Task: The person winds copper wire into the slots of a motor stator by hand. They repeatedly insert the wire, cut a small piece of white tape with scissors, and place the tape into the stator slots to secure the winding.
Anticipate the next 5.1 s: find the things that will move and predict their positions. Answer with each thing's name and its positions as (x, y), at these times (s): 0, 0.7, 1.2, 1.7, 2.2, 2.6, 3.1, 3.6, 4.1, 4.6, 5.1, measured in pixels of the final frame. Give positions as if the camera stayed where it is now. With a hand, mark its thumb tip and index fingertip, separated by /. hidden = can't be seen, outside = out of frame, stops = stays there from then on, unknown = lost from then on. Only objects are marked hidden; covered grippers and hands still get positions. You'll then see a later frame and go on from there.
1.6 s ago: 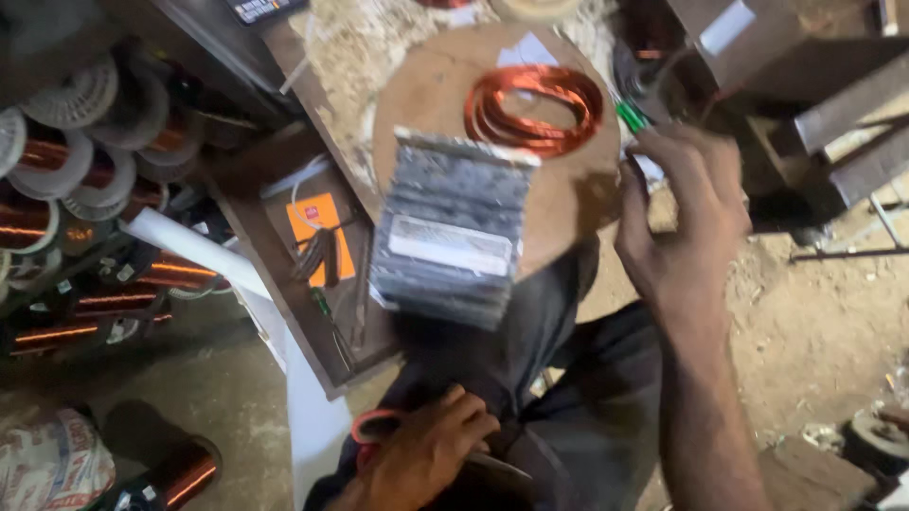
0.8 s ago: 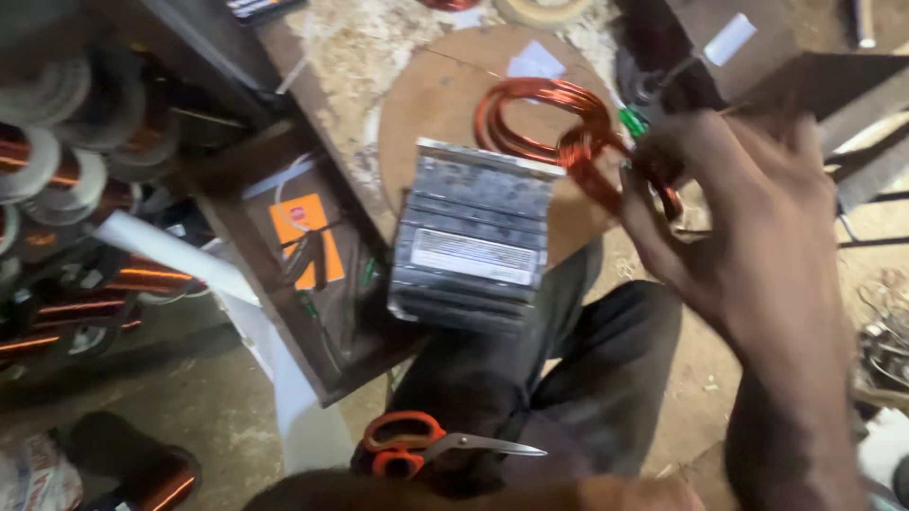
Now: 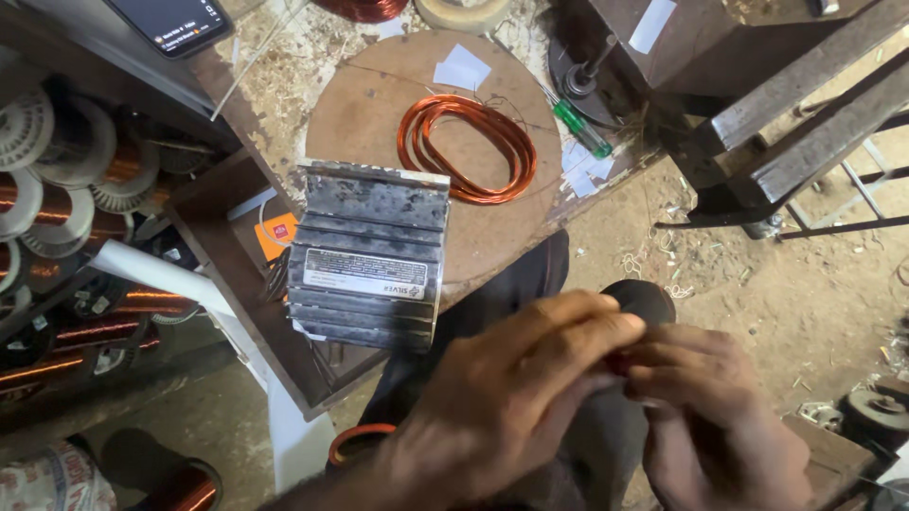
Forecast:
small copper wire coil: (618, 363) (517, 298) (506, 285) (528, 277) (505, 264) (513, 268) (520, 277) (516, 271) (551, 298) (422, 245) (438, 263)
left hand: (588, 367)/(611, 326) (474, 316)/(499, 267) (434, 277)/(454, 342) (443, 274)/(476, 327) (430, 269)/(471, 315) (447, 275)/(485, 317) (461, 287)/(494, 337) (450, 281)/(483, 327) (495, 310)/(506, 340) (357, 226)/(395, 309) (416, 242)/(415, 275)
right hand: (651, 380)/(664, 369) (580, 315)/(550, 257) (745, 301)/(780, 217) (541, 296)/(536, 245) (598, 307)/(599, 306) (573, 295)/(592, 298) (548, 295)/(565, 290) (539, 322)/(581, 285) (538, 337)/(521, 329) (520, 340)/(552, 295) (460, 295)/(469, 256)

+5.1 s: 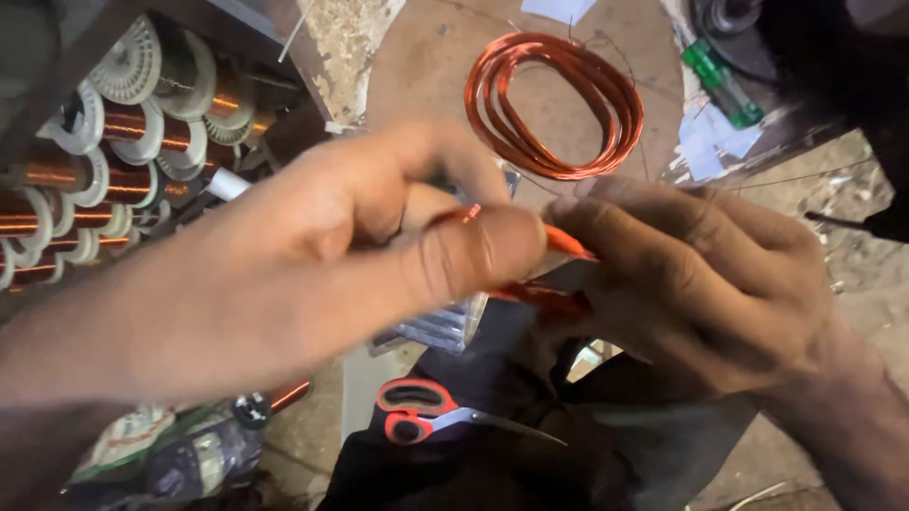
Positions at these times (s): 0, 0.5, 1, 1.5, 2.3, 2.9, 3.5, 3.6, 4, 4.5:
small copper wire coil: (537, 263) (554, 330) (555, 328) (561, 330) (540, 330) (512, 331) (490, 330) (487, 323) (491, 303) (488, 312)
finned metal motor stator: (433, 305) (433, 305) (433, 305) (433, 305) (447, 282) (498, 279) (489, 286) (487, 284) (392, 311) (383, 315)
left hand: (510, 247)/(505, 277) (484, 318)/(485, 288) (485, 310)/(486, 289) (531, 321)/(522, 294) (401, 271)/(394, 253) (482, 298)/(477, 270) (470, 306)/(451, 265) (454, 314)/(438, 260) (334, 309)/(343, 270) (357, 337)/(355, 288)
right hand: (561, 286)/(580, 242) (599, 356)/(594, 296) (593, 353)/(580, 276) (598, 372)/(608, 338) (589, 369)/(600, 339) (563, 370)/(566, 316) (540, 367)/(541, 347) (533, 359)/(531, 340) (521, 362)/(513, 327) (518, 357)/(512, 321)

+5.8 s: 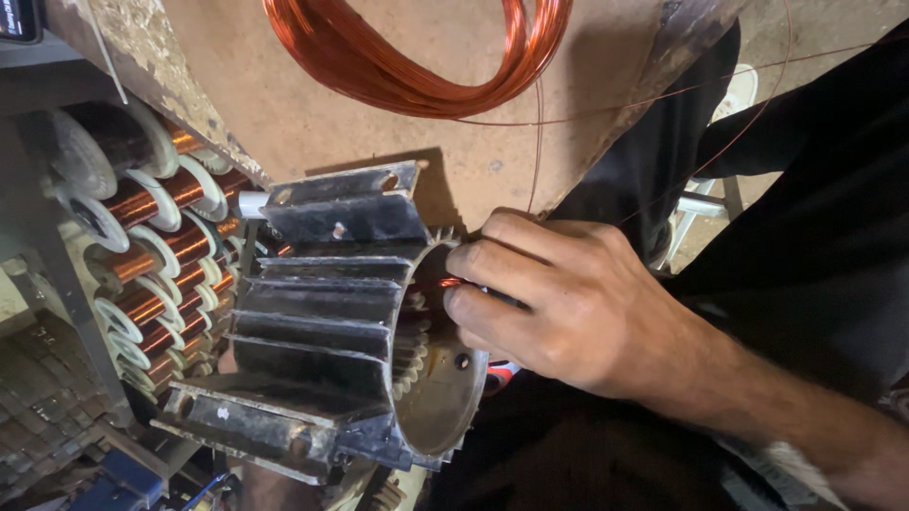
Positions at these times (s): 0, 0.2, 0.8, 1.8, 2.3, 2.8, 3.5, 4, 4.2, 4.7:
small copper wire coil: (443, 284) (440, 282) (433, 281) (432, 303) (426, 319) (386, 344) (211, 402) (206, 398) (213, 393) (257, 369)
finned metal motor stator: (341, 326) (335, 327) (331, 328) (336, 300) (338, 305) (299, 419) (238, 386) (228, 395) (227, 399) (236, 415)
left hand: (305, 381)/(290, 361) (302, 389)/(289, 371) (299, 398)/(295, 385) (317, 354)/(302, 338) (301, 369)/(302, 352) (261, 467)/(244, 395) (40, 458)/(118, 354) (32, 450)/(105, 351) (23, 456)/(103, 352) (23, 472)/(108, 362)
right hand: (452, 312)/(466, 293) (468, 350)/(473, 306) (473, 320)/(459, 297) (462, 345)/(447, 314) (476, 369)/(445, 325) (462, 386)/(423, 348) (320, 440)/(314, 439) (303, 434)/(319, 425) (296, 413)/(318, 409) (349, 368)/(338, 370)

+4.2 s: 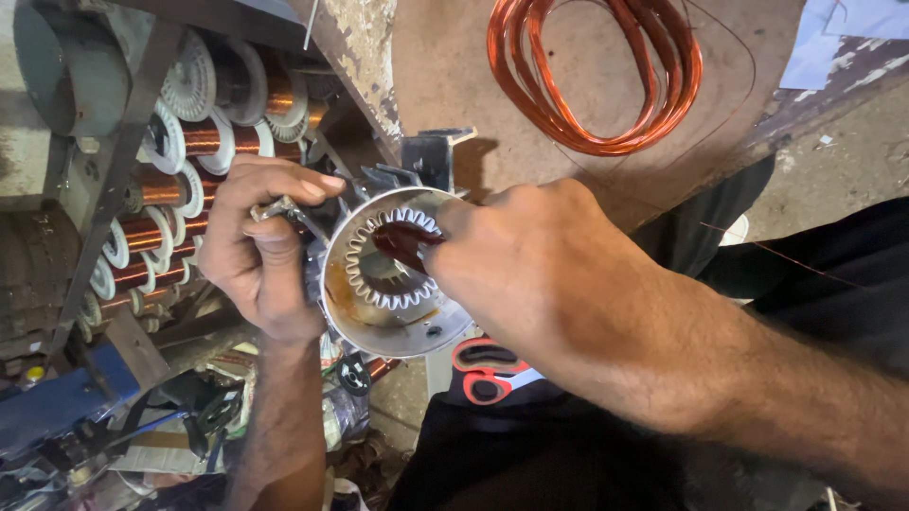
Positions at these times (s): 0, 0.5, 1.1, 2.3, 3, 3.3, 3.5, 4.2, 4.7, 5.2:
small copper wire coil: (403, 246) (419, 251) (473, 269) (488, 254) (491, 254) (500, 253) (489, 253) (486, 259) (497, 255) (482, 254)
finned metal motor stator: (386, 264) (413, 270) (458, 290) (426, 257) (425, 252) (428, 257) (417, 255) (410, 254) (411, 256) (407, 262)
left hand: (271, 222)/(309, 193) (302, 222)/(330, 195) (393, 254)/(400, 219) (393, 288)/(395, 267) (406, 281)/(396, 256) (402, 296)/(396, 271) (362, 284)/(373, 256) (350, 280)/(359, 253) (354, 275)/(362, 252) (359, 258)/(370, 239)
right hand: (451, 287)/(474, 288) (489, 278)/(477, 278) (545, 313)/(492, 275) (517, 305)/(513, 279) (528, 303)/(513, 272) (523, 313)/(517, 278) (529, 331)/(520, 274) (530, 311)/(527, 282) (528, 314)/(518, 278) (523, 316)/(524, 292)

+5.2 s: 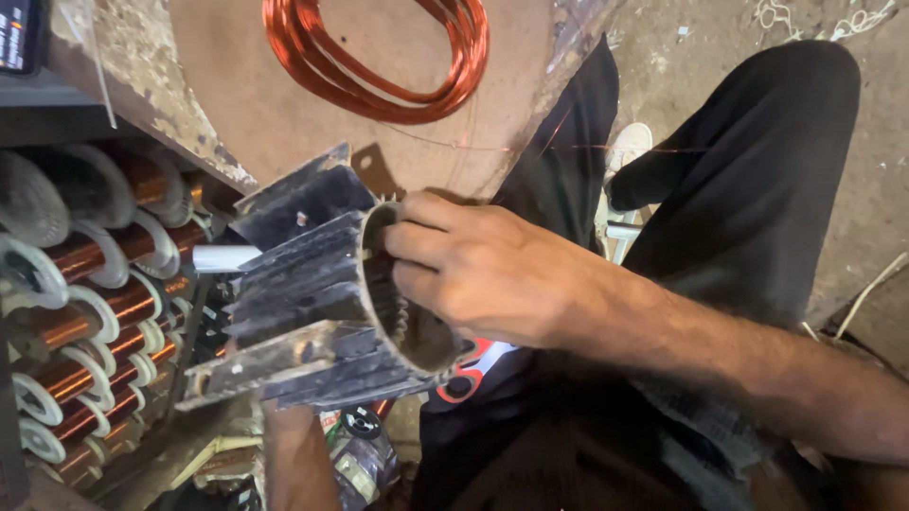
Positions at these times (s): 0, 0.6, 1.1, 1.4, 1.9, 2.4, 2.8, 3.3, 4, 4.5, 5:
small copper wire coil: (381, 258) (374, 268) (376, 264) (399, 275) (379, 320) stops
finned metal motor stator: (327, 295) (320, 298) (315, 289) (326, 290) (288, 324) (301, 327) stops
red-handled scissors: (483, 361) (483, 361) (483, 361) (483, 361) (483, 361) (483, 361) (483, 361) (483, 361) (662, 400) (781, 426) (788, 410)
small white tape piece: hidden hidden hidden hidden (564, 23) (678, 215) (544, 408) (535, 394) (670, 501) (747, 393) (835, 393)
left hand: (278, 311)/(284, 288) (313, 320)/(314, 302) (256, 307)/(262, 290) (261, 298)/(265, 273) (282, 306)/(262, 285) (425, 489)/(420, 454) (522, 436)/(527, 414) (508, 417)/(504, 405) (652, 504)/(666, 463) (772, 412)/(785, 362) (863, 417)/(877, 357)
right hand: (439, 303)/(429, 279) (444, 303)/(408, 275) (429, 300)/(412, 274) (442, 304)/(429, 287) (590, 92)/(563, 49) (702, 258)/(705, 231) (571, 414)/(571, 397) (570, 376)/(576, 371) (626, 344)/(648, 317) (871, 483)/(827, 454) (703, 441)/(730, 381)

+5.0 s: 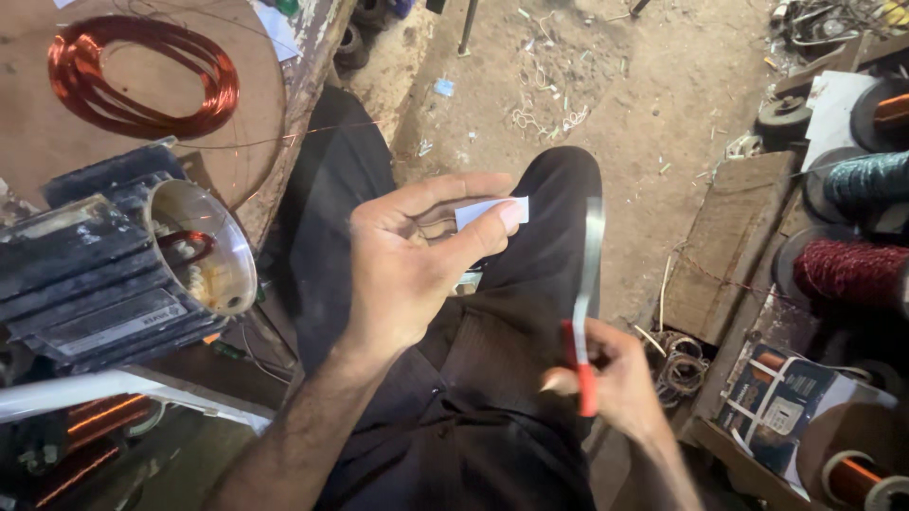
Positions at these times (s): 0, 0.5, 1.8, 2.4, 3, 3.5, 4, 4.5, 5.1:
red-handled scissors: (582, 326) (518, 293) (512, 289) (518, 391) (478, 398) stops
small white tape piece: (493, 213) (485, 203) (505, 198) (483, 224) (489, 297) (427, 296) (406, 284) (393, 285) (294, 308)
left hand: (507, 218)/(504, 184) (498, 206)/(493, 174) (494, 210)/(486, 161) (468, 226)/(476, 198) (461, 320)/(463, 284) (397, 307)/(388, 281) (390, 281)/(383, 271) (385, 291)/(374, 267) (153, 409)/(92, 388)
right hand: (543, 382)/(553, 331) (477, 361)/(515, 325) (473, 357)/(505, 322) (543, 416)/(534, 402) (517, 301)/(518, 278) (451, 303)/(445, 278) (421, 291)/(419, 268) (424, 286)/(410, 260) (331, 301)/(311, 289)

